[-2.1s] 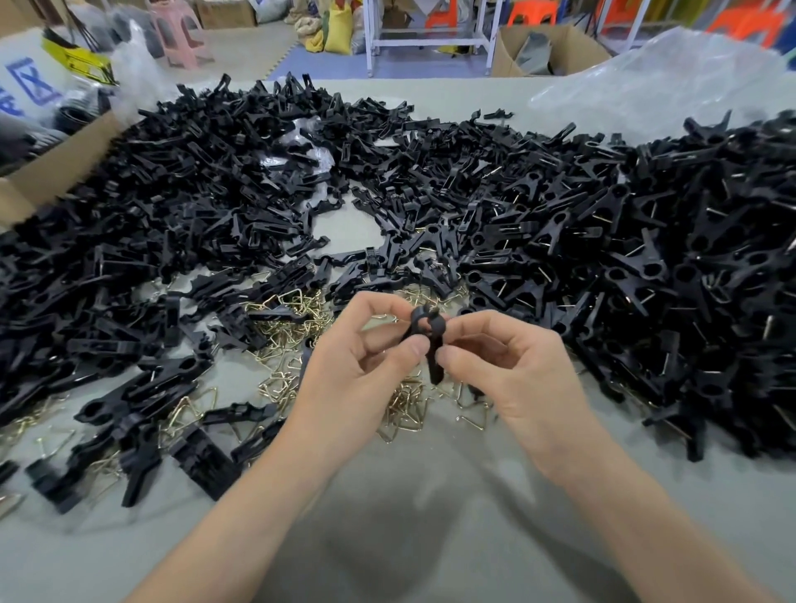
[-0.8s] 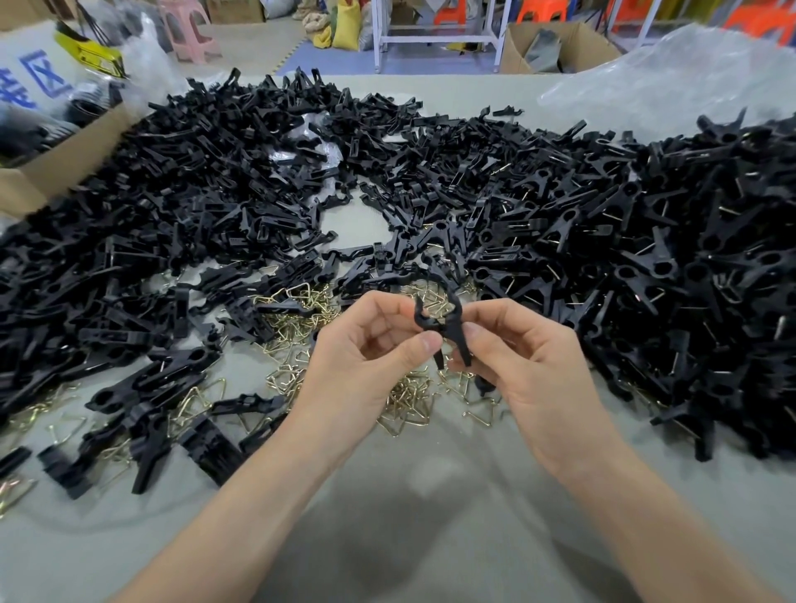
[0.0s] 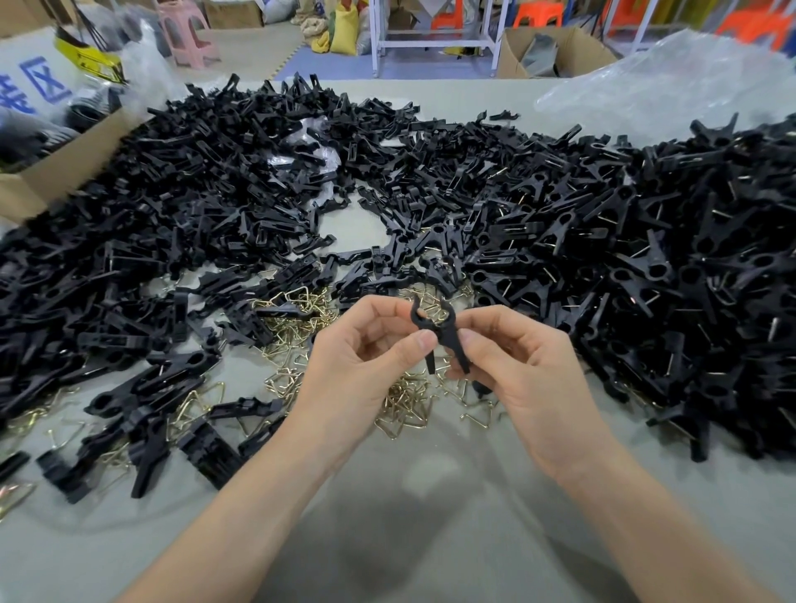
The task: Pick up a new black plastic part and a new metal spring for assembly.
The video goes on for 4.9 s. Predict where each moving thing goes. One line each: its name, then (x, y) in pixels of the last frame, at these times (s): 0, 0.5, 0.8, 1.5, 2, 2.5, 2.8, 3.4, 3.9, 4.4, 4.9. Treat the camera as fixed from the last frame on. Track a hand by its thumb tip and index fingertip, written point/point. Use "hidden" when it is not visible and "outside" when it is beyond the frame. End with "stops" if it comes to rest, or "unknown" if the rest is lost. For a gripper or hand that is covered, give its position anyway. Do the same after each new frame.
black plastic clip: (440, 332) (441, 331) (440, 333) (440, 342) (431, 340) (389, 284) (406, 299) (429, 323) (439, 332) stops
brass wire spring: hidden hidden hidden hidden hidden hidden (465, 323) (480, 319) (467, 331) stops
left hand: (438, 340)/(437, 317) (436, 340)/(432, 318) (438, 341)/(433, 321) (441, 348)/(445, 330) (429, 358)/(436, 324) (402, 316)/(385, 275) (411, 324)/(404, 287) (429, 344)/(426, 311) (437, 358)/(443, 317) stops
right hand: (456, 336)/(439, 328) (456, 335)/(442, 328) (456, 335)/(442, 327) (450, 344)/(437, 345) (482, 322)/(481, 312) (440, 394)/(445, 378) (471, 324)/(472, 327) (489, 321)/(476, 306) (474, 324)/(482, 309) (472, 332)/(486, 313) (474, 331)/(485, 317)

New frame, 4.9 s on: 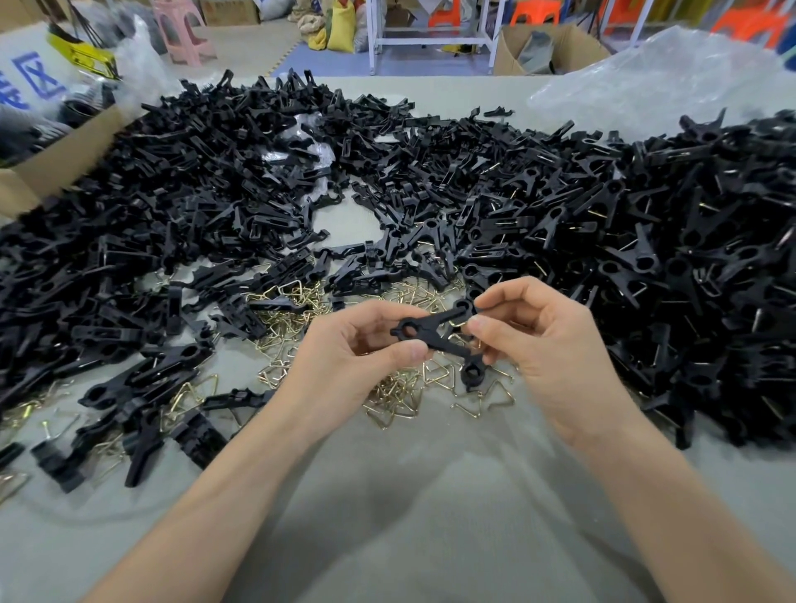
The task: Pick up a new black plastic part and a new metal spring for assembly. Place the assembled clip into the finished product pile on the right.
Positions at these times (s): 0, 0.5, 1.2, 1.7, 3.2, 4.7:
black plastic clip: (429, 329) (436, 335) (447, 343) (452, 350) (443, 348) (422, 334)
brass wire spring: (455, 328) (452, 330) (471, 339) (473, 342) (462, 352) (442, 332)
left hand: (428, 353)/(431, 315) (431, 357)/(435, 319) (448, 365)/(460, 305) (462, 365)/(466, 309) (445, 362)/(453, 310) (436, 359)/(413, 301)
right hand: (464, 323)/(474, 309) (466, 329)/(462, 316) (491, 313)/(435, 324) (481, 320)/(450, 324) (478, 330)/(406, 331) (449, 365)/(445, 304)

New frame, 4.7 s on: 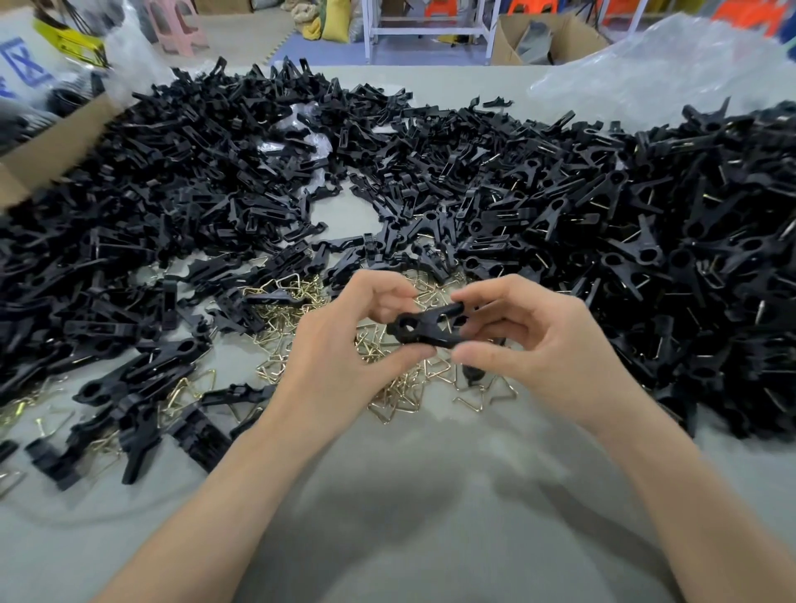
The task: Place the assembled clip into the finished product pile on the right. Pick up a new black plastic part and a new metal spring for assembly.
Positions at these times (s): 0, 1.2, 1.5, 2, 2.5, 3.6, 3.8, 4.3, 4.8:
black plastic clip: hidden hidden hidden (364, 282) (393, 315) (425, 307) stops
left hand: (440, 352)/(417, 293) (408, 373)/(411, 357) (388, 326)/(387, 330) (325, 289)/(337, 282) (384, 294)/(412, 283) (416, 317)/(422, 290) (420, 324)/(426, 294) (419, 321)/(428, 290) (423, 323)/(421, 299)
right hand: (454, 358)/(449, 296) (616, 224)/(684, 202) (470, 288)/(462, 272) (386, 270)/(391, 260) (417, 311)/(413, 300) (441, 304)/(417, 302) (441, 307)/(418, 309) (444, 304)/(421, 308) (440, 309)/(422, 313)

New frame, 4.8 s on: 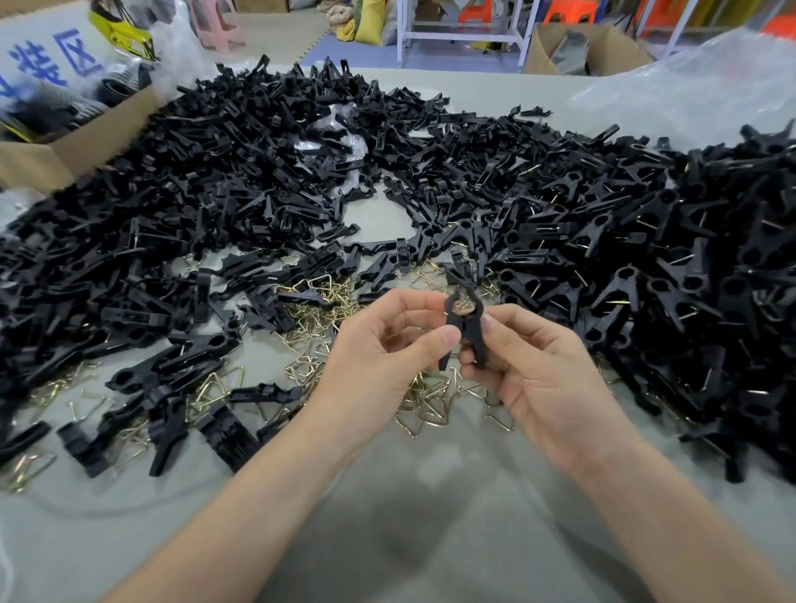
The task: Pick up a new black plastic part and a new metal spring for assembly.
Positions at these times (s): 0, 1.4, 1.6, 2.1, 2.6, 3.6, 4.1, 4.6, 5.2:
black plastic clip: (464, 324) (442, 299) (413, 266) (438, 301) (421, 301) (459, 328) (466, 333) stops
brass wire spring: hidden hidden hidden hidden hidden (494, 313) (492, 322) (489, 330) (490, 338)
left hand: (461, 336)/(460, 312) (474, 336)/(452, 276) (430, 289)/(408, 243) (445, 324)/(448, 285) (430, 318)/(427, 287) (464, 346)/(469, 312) (477, 355)/(477, 318) (467, 354)/(470, 325) (460, 356)/(480, 325)
right hand: (480, 323)/(459, 326) (495, 300)/(490, 331) (448, 367)/(456, 340) (451, 360)/(446, 343) (455, 351)/(449, 339) (499, 321)/(501, 337) (496, 317)/(508, 340) (498, 317)/(509, 352) (496, 323)/(541, 369)

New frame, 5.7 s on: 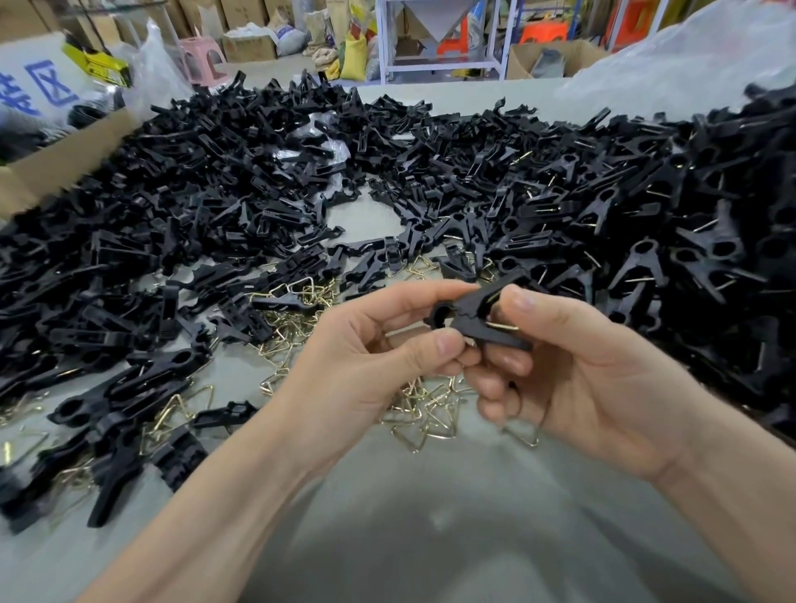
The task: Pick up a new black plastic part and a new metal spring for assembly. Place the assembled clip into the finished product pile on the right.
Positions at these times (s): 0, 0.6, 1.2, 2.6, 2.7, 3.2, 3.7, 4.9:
black plastic clip: (475, 316) (476, 321) (477, 341) (510, 366) (581, 284) hidden hidden hidden
left hand: (475, 347)/(482, 290) (473, 334)/(486, 295) (493, 364)/(500, 302) (510, 411)/(518, 343) (486, 371)/(502, 294) (427, 361)/(435, 354) (365, 306)/(389, 298) (369, 324)/(383, 267)
right hand: (514, 305)/(475, 345) (511, 292)/(434, 326) (471, 337)/(421, 355) (505, 401)/(515, 342) (591, 314)/(603, 289) (474, 283)/(463, 256) (370, 291)/(370, 276) (502, 305)/(497, 279)

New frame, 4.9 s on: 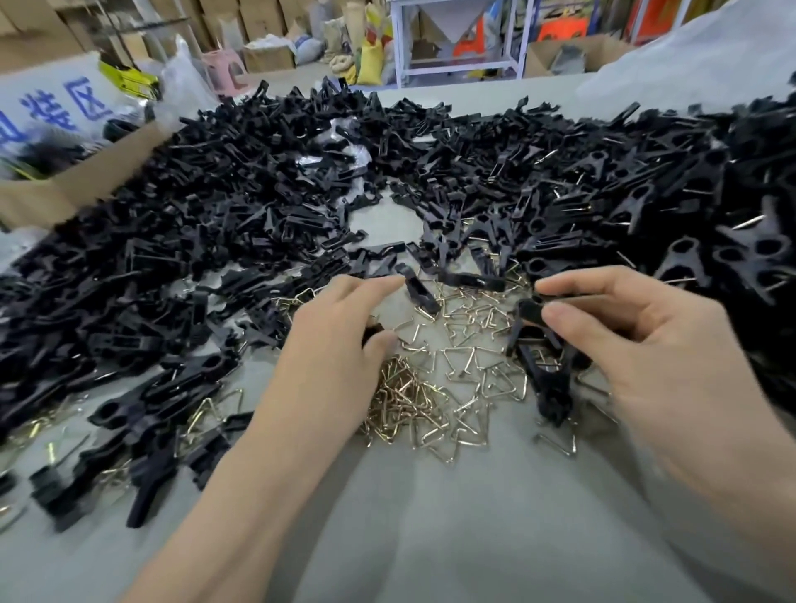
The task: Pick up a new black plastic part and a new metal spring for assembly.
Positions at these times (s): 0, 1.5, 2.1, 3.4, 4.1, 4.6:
black plastic clip half: (532, 311) (586, 299) (554, 291) (536, 311) (542, 315) (547, 312)
black plastic clip half: (473, 281) (504, 279) (498, 300) (504, 306) stops
left hand: (395, 328)/(408, 269) (464, 299)/(509, 263) (546, 326)/(533, 269) (519, 316)/(527, 250) (516, 315)/(528, 259) (516, 315)/(531, 258)
right hand: (535, 307)/(530, 280) (585, 294)/(569, 273) (557, 320)/(529, 294) (543, 331)/(514, 304) (549, 331)/(520, 323) (559, 326)/(524, 309)

